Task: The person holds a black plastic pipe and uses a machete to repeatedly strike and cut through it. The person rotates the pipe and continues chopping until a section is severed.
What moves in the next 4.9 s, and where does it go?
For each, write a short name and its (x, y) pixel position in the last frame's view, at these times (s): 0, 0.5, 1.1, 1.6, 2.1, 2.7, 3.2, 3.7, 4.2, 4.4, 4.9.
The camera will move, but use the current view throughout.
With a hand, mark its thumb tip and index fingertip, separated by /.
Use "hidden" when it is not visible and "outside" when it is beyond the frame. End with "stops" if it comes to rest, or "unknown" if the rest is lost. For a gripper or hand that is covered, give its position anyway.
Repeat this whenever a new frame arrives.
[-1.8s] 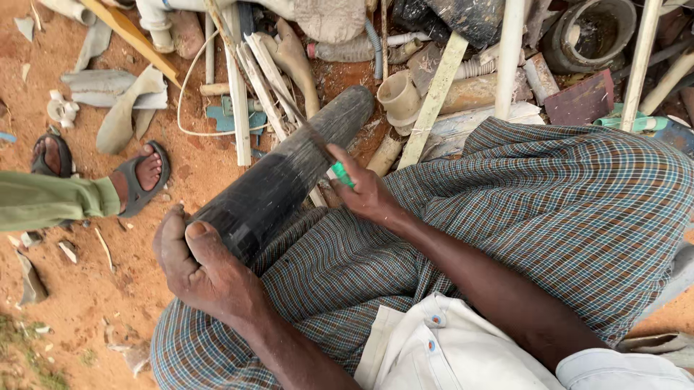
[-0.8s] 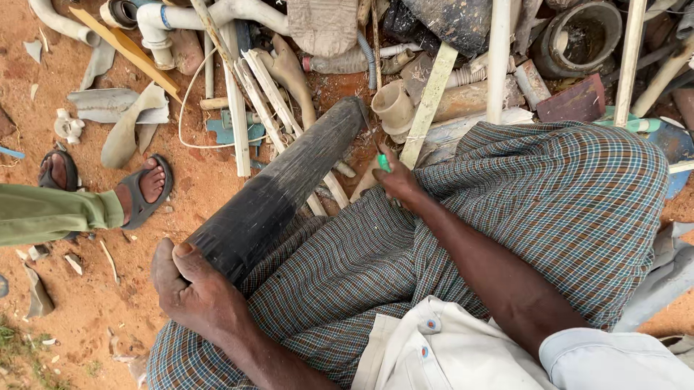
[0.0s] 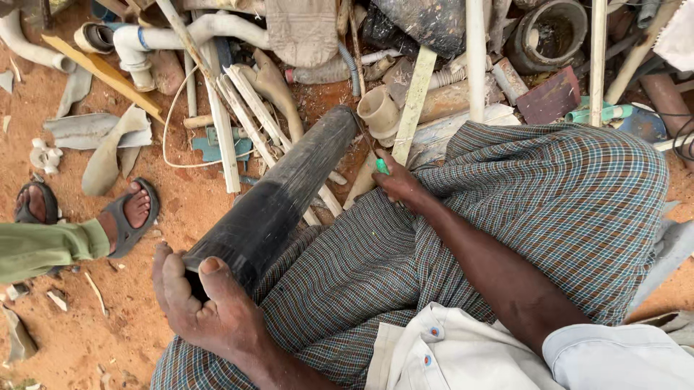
black plastic pipe: (273, 202) (272, 200) (272, 197) (266, 189) (272, 187) (285, 175) (263, 180) (260, 183) stops
machete with green handle: (371, 145) (361, 149) (361, 150) (343, 159) (365, 152) (345, 145) (336, 153) (356, 144) (351, 144) (361, 136) (352, 146)
left hand: (208, 248)/(173, 246) (193, 266)/(171, 258) (191, 261)/(165, 250) (174, 241)/(166, 240) (212, 240)/(162, 233) (248, 240)/(176, 224) (208, 237)/(148, 234) (205, 242)/(144, 232) (202, 248)/(140, 235) (203, 247)/(143, 236) (206, 244)/(147, 236)
right hand: (369, 172)/(374, 143) (371, 174)/(376, 146) (368, 178)/(373, 149) (353, 193)/(363, 160) (356, 180)/(368, 154) (350, 180)/(360, 151) (349, 184)/(357, 154) (355, 178)/(363, 148) (359, 170)/(365, 140) (361, 173)/(366, 142) (362, 167)/(368, 136)

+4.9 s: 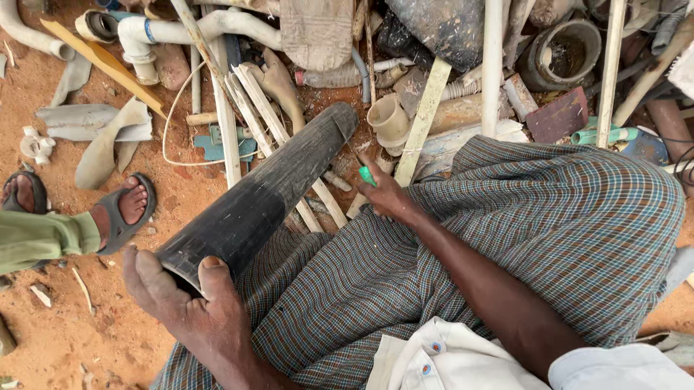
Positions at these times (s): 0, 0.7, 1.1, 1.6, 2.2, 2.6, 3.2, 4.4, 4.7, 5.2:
black plastic pipe: (261, 196) (256, 191) (253, 201) (251, 195) (257, 200) (275, 202) (279, 204) (273, 195) (279, 196) (296, 203)
machete with green handle: (354, 153) (366, 136) (363, 148) (363, 148) (332, 164) (335, 171) (310, 189) (297, 189) (350, 163) (329, 182)
left hand: (207, 255)/(144, 247) (206, 267)/(148, 256) (203, 272)/(141, 260) (202, 268)/(140, 261) (216, 273)/(154, 258) (226, 267)/(171, 252) (209, 263)/(166, 248) (197, 255)/(148, 260) (203, 256)/(161, 250) (233, 254)/(200, 238)
right hand: (363, 174)/(370, 143) (366, 169)/(375, 146) (364, 170)/(374, 149) (365, 170)/(374, 149) (344, 195)/(353, 163) (348, 205)/(351, 169) (332, 210)/(340, 171) (328, 221)/(324, 183) (351, 198)/(353, 161) (341, 214)/(341, 174)

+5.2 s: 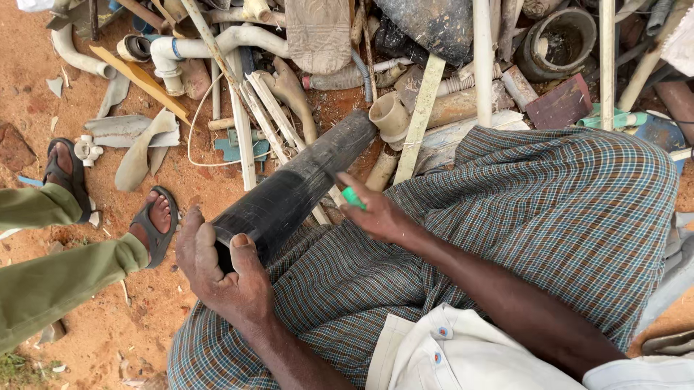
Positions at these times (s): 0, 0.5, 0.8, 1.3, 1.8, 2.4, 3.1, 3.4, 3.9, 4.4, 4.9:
black plastic pipe: (293, 188) (298, 186) (300, 187) (291, 188) (294, 182) (293, 192) (289, 192) (291, 189) (281, 188) (276, 190) (275, 186)
machete with green handle: (332, 177) (309, 183) (353, 157) (337, 165) (305, 175) (325, 169) (327, 174) (353, 152) (354, 152) (331, 156) (330, 167)
left hand: (238, 233)/(209, 219) (245, 233)/(221, 219) (241, 236)/(219, 223) (232, 234)/(194, 216) (238, 228)/(200, 209) (234, 239)/(206, 223) (235, 240)/(206, 225) (229, 244)/(199, 229) (212, 234)/(187, 242) (212, 235)/(224, 249) (212, 229)/(228, 250)
right hand: (344, 205)/(344, 169) (333, 215)/(328, 172) (351, 193)/(353, 157) (348, 191)/(349, 157) (335, 205)/(328, 163) (338, 192)/(337, 159) (344, 197)/(341, 163) (355, 178)/(355, 149) (361, 178)/(357, 147) (361, 181)/(351, 155) (349, 188)/(345, 161)

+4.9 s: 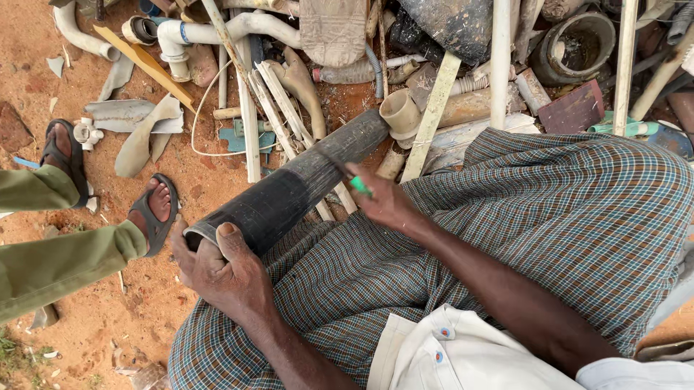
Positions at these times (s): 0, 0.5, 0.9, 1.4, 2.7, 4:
machete with green handle: (339, 168) (320, 175) (317, 164) (320, 166) (336, 168) (338, 164)
left hand: (223, 225)/(237, 247) (218, 230)/(235, 243) (220, 231)/(233, 240) (225, 231)/(237, 240) (225, 240)/(237, 251) (211, 238)/(221, 239)

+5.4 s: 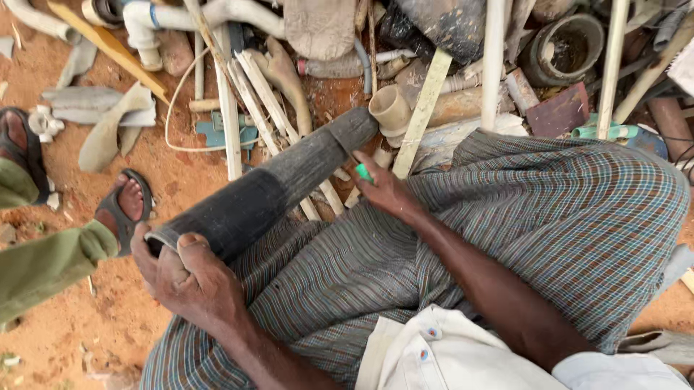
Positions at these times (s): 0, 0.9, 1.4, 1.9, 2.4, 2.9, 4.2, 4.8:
black plastic pipe: (264, 185) (264, 184) (263, 186) (269, 181) (288, 185) (280, 188) (287, 195) (289, 193)
machete with green handle: (349, 155) (374, 136) (337, 158) (317, 162) (328, 167) (346, 161) (317, 186) (347, 160)
left hand: (183, 244)/(202, 252) (173, 246)/(189, 246) (173, 242)/(187, 249) (186, 240)/(200, 239) (229, 244)/(231, 246) (204, 245)/(218, 252) (218, 253)/(237, 261) (215, 239)/(235, 265)
right hand: (361, 168)/(365, 138) (370, 173)/(377, 147) (350, 179)/(355, 147) (346, 190)/(344, 157) (347, 192)/(347, 157) (352, 181)/(354, 157) (346, 196)/(344, 164) (363, 182)/(361, 159)

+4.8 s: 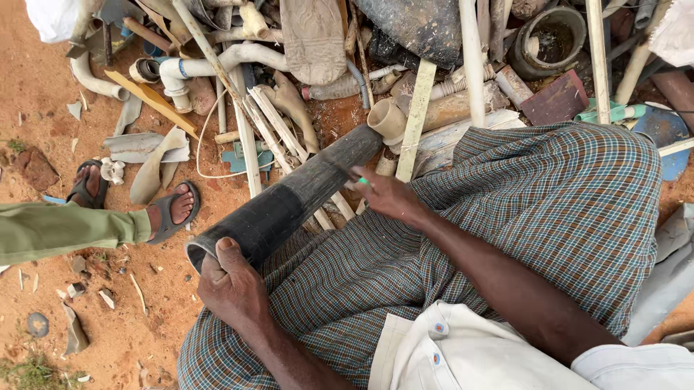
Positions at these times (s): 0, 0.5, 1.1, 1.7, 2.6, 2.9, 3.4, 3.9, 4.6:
black plastic pipe: (285, 198) (283, 196) (275, 209) (273, 204) (270, 208) (273, 196) stops
machete with green handle: (346, 171) (367, 160) (363, 165) (338, 175) (358, 156) (318, 187) (308, 199) (306, 203) (352, 169)
left hand: (222, 239)/(242, 264) (238, 240)/(242, 252) (226, 245)/(236, 267) (230, 251)/(235, 263) (228, 255)/(235, 275) (222, 249)/(231, 261) (212, 245)/(231, 256) (204, 244)/(227, 256) (202, 243)/(229, 259)
right hand: (362, 189)/(360, 170) (370, 178)/(369, 162) (368, 181)/(368, 163) (358, 183)/(356, 163) (366, 167)/(365, 151) (341, 200)/(337, 178) (335, 218)/(328, 197) (332, 213)/(329, 189) (350, 182)/(353, 164)

